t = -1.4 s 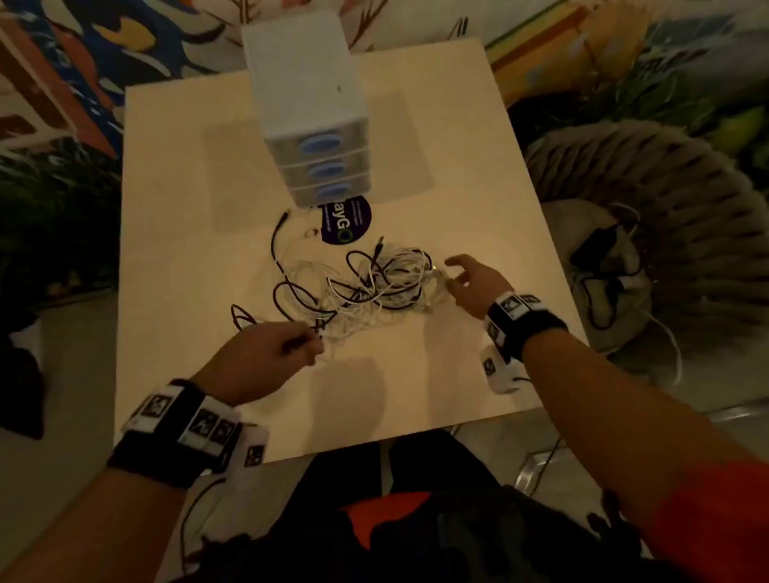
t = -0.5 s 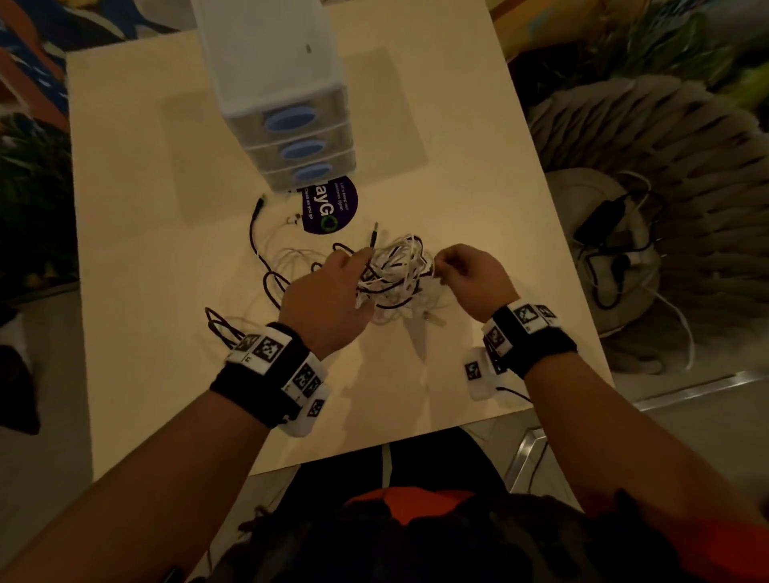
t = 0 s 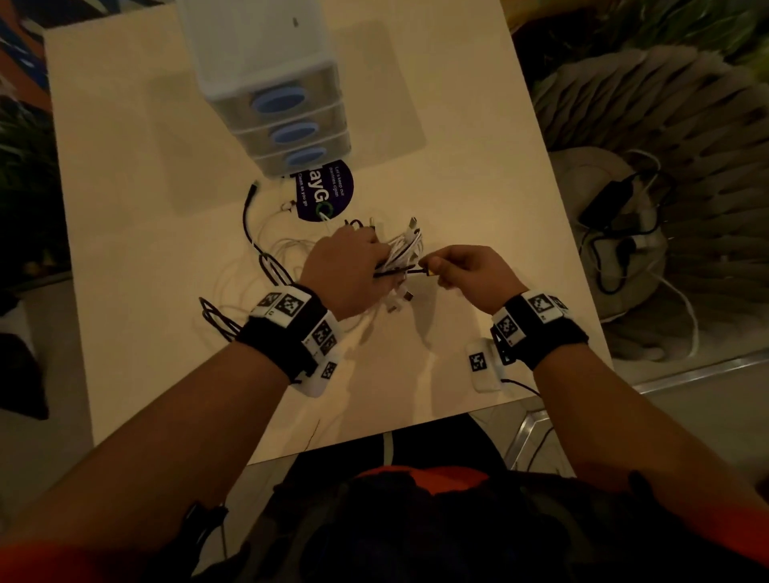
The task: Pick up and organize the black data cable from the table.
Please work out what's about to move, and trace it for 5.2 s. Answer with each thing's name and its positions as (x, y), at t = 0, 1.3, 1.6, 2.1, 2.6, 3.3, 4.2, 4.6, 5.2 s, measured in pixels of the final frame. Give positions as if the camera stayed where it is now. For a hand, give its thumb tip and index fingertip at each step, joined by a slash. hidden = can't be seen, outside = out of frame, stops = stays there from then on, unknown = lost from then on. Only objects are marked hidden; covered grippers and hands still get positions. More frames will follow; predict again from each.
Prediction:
black data cable: (387, 272) (387, 250) (389, 248) (383, 263) (378, 268) (361, 269) (351, 273) (358, 288) (361, 287)
tangle of white cables: (400, 255) (384, 248) (385, 247) (382, 243) (373, 248) (367, 267) (372, 262) (369, 266) (376, 267)
left hand: (402, 274)/(378, 266) (380, 258)/(383, 255) (387, 272)/(379, 262) (376, 273)/(373, 272) (372, 271)/(367, 270) (356, 268)/(350, 230) (365, 298)/(382, 286) (353, 271)/(360, 267) (360, 279)/(358, 273)
right hand: (431, 258)/(424, 266) (408, 263)/(393, 271) (408, 272)/(390, 273) (401, 259)/(398, 268) (421, 258)/(420, 263) (407, 278)/(396, 294) (396, 285)/(378, 288) (391, 283)/(373, 278) (387, 270)/(386, 274)

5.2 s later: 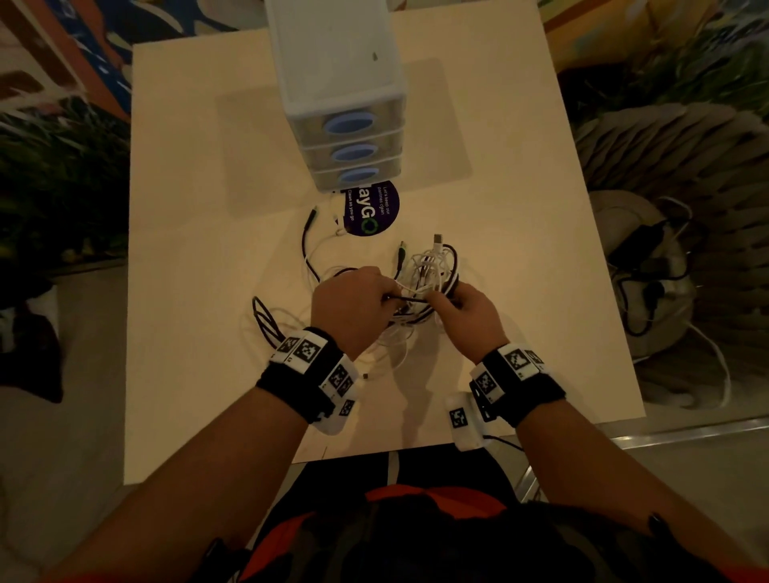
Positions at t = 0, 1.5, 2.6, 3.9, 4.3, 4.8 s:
black data cable: (406, 301) (384, 295) (375, 296) (378, 275) (376, 285) (416, 270)
tangle of white cables: (423, 282) (419, 293) (412, 288) (395, 296) (395, 296) (417, 285)
left hand: (403, 294)/(400, 288) (374, 263)/(396, 256) (367, 256)/(371, 265) (368, 254)/(364, 257) (340, 253)/(325, 241) (418, 274)/(419, 249)
right hand: (430, 287)/(427, 291) (431, 308)/(420, 314) (432, 318)/(442, 320) (400, 276)/(388, 272) (431, 285)/(425, 287) (434, 262)/(436, 257)

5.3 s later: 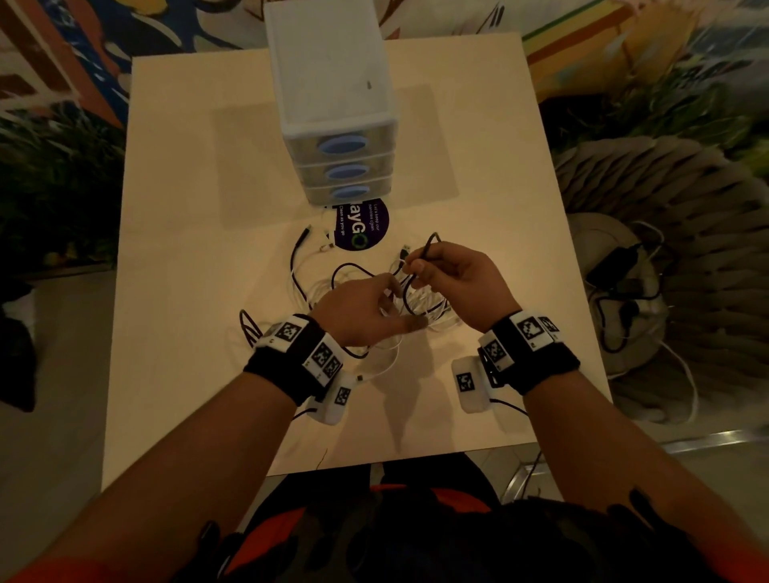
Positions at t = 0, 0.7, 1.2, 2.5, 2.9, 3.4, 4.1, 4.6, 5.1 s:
black data cable: (406, 288) (393, 284) (390, 282) (382, 276) (376, 280) (383, 299) (394, 314) (386, 314) (397, 322)
tangle of white cables: (415, 303) (404, 301) (405, 297) (400, 297) (406, 296) (411, 288) (409, 288) (406, 281) (405, 294)
left hand: (427, 320)/(403, 295) (389, 287)/(377, 306) (395, 279)/(380, 301) (391, 273)/(392, 264) (386, 231)/(397, 225) (335, 209)/(349, 235) (393, 354)/(391, 353) (386, 240)/(386, 249) (421, 244)/(404, 263)
right hand: (417, 264)/(410, 261) (402, 246)/(401, 250) (403, 305)/(398, 302) (421, 267)/(409, 271) (441, 264)/(423, 275) (475, 283)/(453, 258) (441, 259)/(430, 275) (433, 256)/(424, 261) (424, 264)/(421, 264)

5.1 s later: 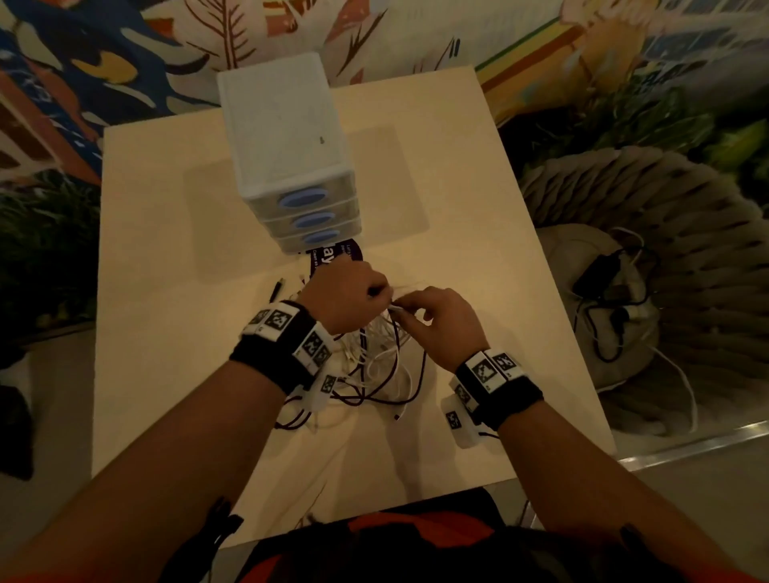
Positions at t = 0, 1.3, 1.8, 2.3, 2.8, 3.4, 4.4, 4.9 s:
black data cable: (375, 367) (350, 355) (333, 337) (333, 340) (308, 346) (290, 361) (326, 363) (323, 368)
tangle of white cables: (379, 339) (349, 330) (360, 319) (361, 315) (346, 319) (354, 326) (386, 310) (387, 305)
left hand: (390, 286)/(377, 304) (369, 270)/(371, 266) (292, 213)/(300, 231) (324, 236)/(319, 265) (249, 203)/(273, 229) (156, 256)/(178, 252) (221, 282)/(223, 259) (222, 283)/(234, 262)
right hand: (395, 306)/(393, 305) (373, 292)/(376, 288) (384, 311)/(389, 324) (377, 326)/(385, 339) (375, 295)/(380, 314) (370, 299)/(369, 304) (391, 312)/(389, 308) (379, 317)/(380, 314)

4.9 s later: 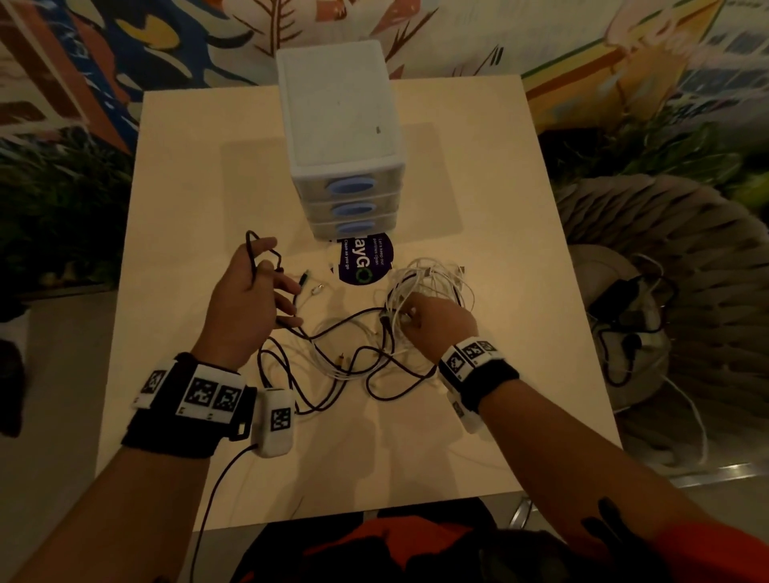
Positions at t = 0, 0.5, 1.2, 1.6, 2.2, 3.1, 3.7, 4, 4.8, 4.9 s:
black data cable: (348, 358) (336, 361) (384, 368) (396, 362) (391, 354) (417, 363) (421, 349) (417, 365) (405, 363) (407, 362)
tangle of white cables: (418, 303) (417, 304) (429, 311) (424, 311) (422, 320) (422, 323) (420, 324) (418, 333) (414, 337) (416, 343)
left hand: (263, 261)/(276, 241) (266, 273)/(254, 251) (415, 308)/(397, 282) (408, 300)/(405, 294) (410, 295)/(414, 291) (417, 296)/(424, 293) (402, 294)/(409, 295) (403, 297)/(409, 295) (425, 292)/(414, 299) (408, 295)/(406, 297)
right hand: (407, 314)/(407, 311) (393, 313)/(409, 315) (422, 311)/(416, 319) (425, 319)/(430, 322) (430, 302)/(414, 318) (447, 310)/(438, 307) (425, 257)/(445, 288) (409, 302)/(423, 333) (429, 289)/(417, 237) (407, 285)/(412, 260)

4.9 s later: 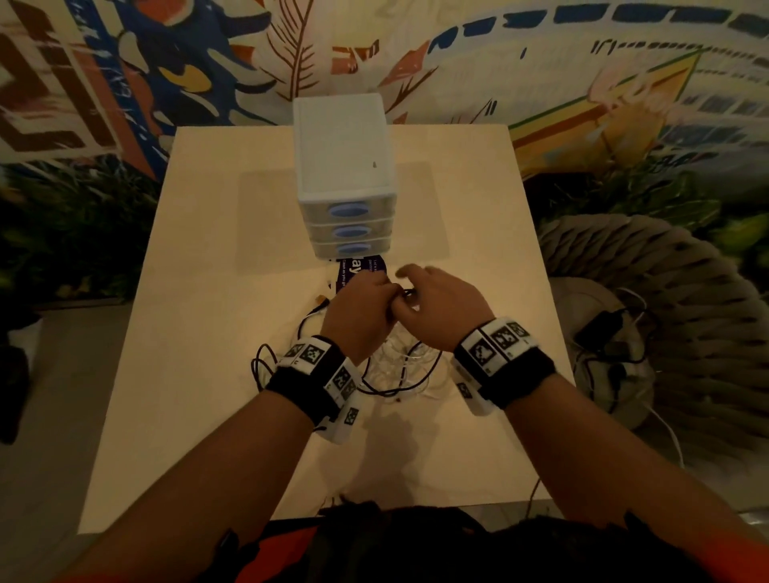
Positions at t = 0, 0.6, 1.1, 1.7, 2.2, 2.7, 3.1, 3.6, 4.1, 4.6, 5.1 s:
black data cable: (390, 367) (400, 341) (398, 342) (422, 323) (443, 319) (426, 327) (413, 327) (406, 336) (404, 328) (415, 319) (394, 325)
tangle of white cables: (402, 355) (397, 334) (394, 332) (398, 336) (398, 336) (397, 334) (393, 340) (395, 338) (396, 332) (398, 338) (390, 345)
left hand: (395, 307)/(393, 309) (378, 314)/(375, 310) (386, 285)/(385, 277) (343, 216)/(343, 208) (441, 159)/(436, 147) (464, 189)/(472, 171) (413, 237)/(429, 220) (394, 329)/(397, 328) (402, 319)/(399, 328) (402, 331)/(402, 328) (393, 318)/(398, 311)
right hand: (392, 295)/(398, 275) (455, 268)/(473, 285) (417, 265)/(404, 302) (497, 297)/(499, 301) (467, 310)/(469, 298) (427, 300)/(421, 308) (419, 303)/(412, 307) (424, 302)/(415, 309) (429, 331)/(464, 289) (474, 279)/(459, 313) (393, 328)/(405, 329)

